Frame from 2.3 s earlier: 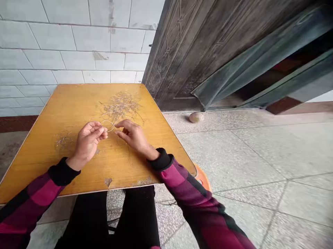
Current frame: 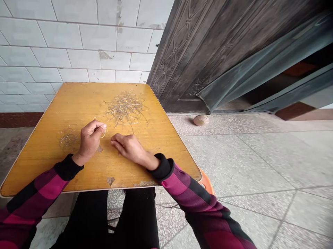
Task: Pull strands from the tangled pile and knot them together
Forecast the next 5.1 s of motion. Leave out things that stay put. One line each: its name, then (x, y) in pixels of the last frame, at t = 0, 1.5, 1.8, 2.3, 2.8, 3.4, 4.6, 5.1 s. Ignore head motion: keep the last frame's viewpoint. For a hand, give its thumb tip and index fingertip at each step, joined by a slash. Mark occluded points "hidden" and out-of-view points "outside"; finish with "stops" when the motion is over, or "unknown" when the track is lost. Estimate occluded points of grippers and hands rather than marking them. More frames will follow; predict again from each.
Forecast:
thin pale strand: (105, 132) (114, 137) (116, 145) (119, 145) stops
left hand: (105, 126)/(104, 131) (113, 129)/(112, 133) (105, 123)/(111, 130) (111, 125)/(110, 133) (114, 129)/(111, 138) (115, 130)/(113, 136) (109, 132)/(114, 131) (108, 132)/(115, 133)
right hand: (112, 143)/(112, 145) (111, 138)/(113, 138) (113, 134)/(113, 136) (119, 135)/(115, 136) (121, 141)/(119, 143) (121, 136)/(121, 139) (117, 137)/(118, 138) (118, 133)/(115, 135)

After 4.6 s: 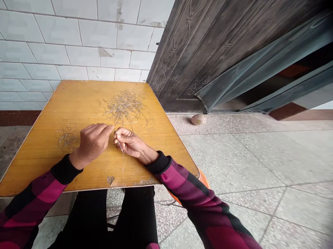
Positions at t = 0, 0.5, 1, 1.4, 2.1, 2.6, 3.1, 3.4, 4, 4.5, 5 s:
thin pale strand: (120, 145) (119, 145) (119, 141) (121, 144) (114, 141) (114, 143) (115, 146) (114, 142) (113, 137) (115, 130) (117, 129)
left hand: (109, 131)/(114, 131) (108, 132)/(115, 133) (106, 127)/(109, 129) (108, 130)/(112, 129) (108, 137)/(107, 144) (109, 137)/(106, 144) (109, 140)/(110, 146) (109, 137)/(109, 144) (106, 136)/(107, 143) (98, 129)/(99, 138) (96, 126)/(96, 135)
right hand: (118, 137)/(118, 137) (118, 132)/(115, 134) (115, 135)/(116, 137) (114, 139)/(116, 141) (117, 140)/(116, 143) (118, 138)/(112, 138) (118, 141)/(118, 146) (118, 138)/(118, 143) (123, 138)/(119, 141) (130, 133)/(126, 136) (132, 132)/(131, 134)

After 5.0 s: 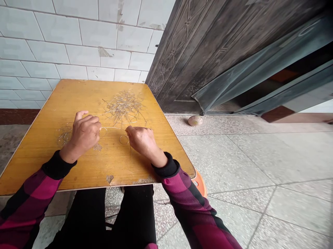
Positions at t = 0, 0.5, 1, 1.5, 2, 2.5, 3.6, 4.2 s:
thin pale strand: (117, 129) (113, 140) (133, 138) (145, 142) (135, 133) (133, 132) (109, 134) (113, 134)
left hand: (97, 125)/(96, 134) (109, 137)/(106, 143) (107, 131)/(111, 127) (107, 132)/(110, 130) (81, 118)/(84, 116) (58, 130)/(59, 129) (96, 126)/(95, 127) (116, 149)/(115, 128)
right hand: (132, 132)/(130, 134) (114, 140)/(117, 141) (132, 133)/(134, 135) (146, 135)/(148, 141) (131, 121)/(134, 126) (128, 121)/(129, 126) (117, 132)/(115, 130) (118, 126)/(116, 129)

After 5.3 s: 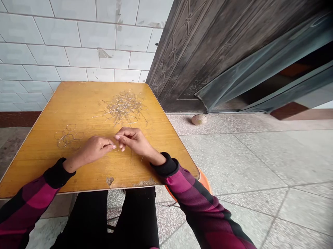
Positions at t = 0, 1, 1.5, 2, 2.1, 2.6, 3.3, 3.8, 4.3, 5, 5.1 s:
thin pale strand: (117, 144) (110, 146) (121, 138) (117, 142) (117, 142) (116, 134) (115, 134) (114, 127) (113, 138) (108, 130) (108, 128)
left hand: (117, 146)/(114, 151) (103, 131)/(106, 125) (90, 131)/(87, 130) (116, 145)/(117, 148) (117, 146)/(116, 150) (109, 135)/(112, 133) (109, 139)/(112, 136) (112, 139)/(113, 140) (110, 138)/(110, 140) (109, 138)/(105, 144) (109, 137)/(107, 142)
right hand: (116, 137)/(116, 142) (113, 139)/(114, 138) (121, 131)/(122, 131) (119, 134)/(118, 132) (118, 135)/(117, 133) (121, 129)/(121, 127) (119, 129)/(120, 130) (116, 132)/(119, 133) (114, 136)/(117, 136) (116, 137)/(113, 129) (114, 140)/(109, 137)

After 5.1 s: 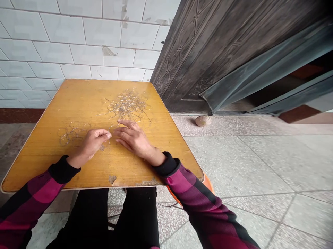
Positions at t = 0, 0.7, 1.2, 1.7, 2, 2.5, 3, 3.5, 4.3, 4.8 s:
thin pale strand: (111, 127) (107, 134) (106, 124) (119, 126) (120, 125) (122, 130) (120, 138) (125, 145) (117, 137) (118, 141)
left hand: (112, 135)/(110, 140) (103, 125)/(103, 129) (95, 108)/(94, 112) (118, 124)/(118, 127) (120, 132)/(118, 128) (122, 134)/(122, 138) (120, 134)/(119, 130) (119, 137)/(122, 139) (116, 131)/(115, 137) (115, 132)/(115, 138)
right hand: (117, 139)/(113, 135) (112, 145)/(111, 146) (114, 139)/(115, 144) (123, 130)/(120, 129) (126, 129)/(123, 130) (122, 129)/(122, 134) (122, 136)/(122, 139) (120, 140)/(120, 144) (118, 137)/(121, 142) (122, 137)/(123, 143)

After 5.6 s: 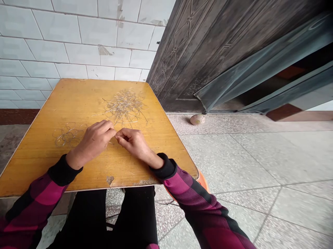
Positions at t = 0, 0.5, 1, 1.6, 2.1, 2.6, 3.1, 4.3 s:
thin pale strand: (114, 137) (114, 135) (112, 129) (111, 125) (119, 127) (120, 148) (120, 145) (122, 142)
left hand: (112, 132)/(112, 138) (109, 130)/(110, 135) (102, 124)/(105, 129) (93, 118)/(95, 122) (104, 127)/(105, 130) (113, 133)/(115, 137) (116, 128)/(116, 132) (113, 128)/(112, 132)
right hand: (117, 137)/(119, 141) (119, 138)/(117, 141) (122, 136)/(121, 140) (126, 136)/(123, 139) (128, 124)/(126, 125) (116, 140)/(115, 140) (117, 135)/(116, 135) (121, 133)/(122, 133)

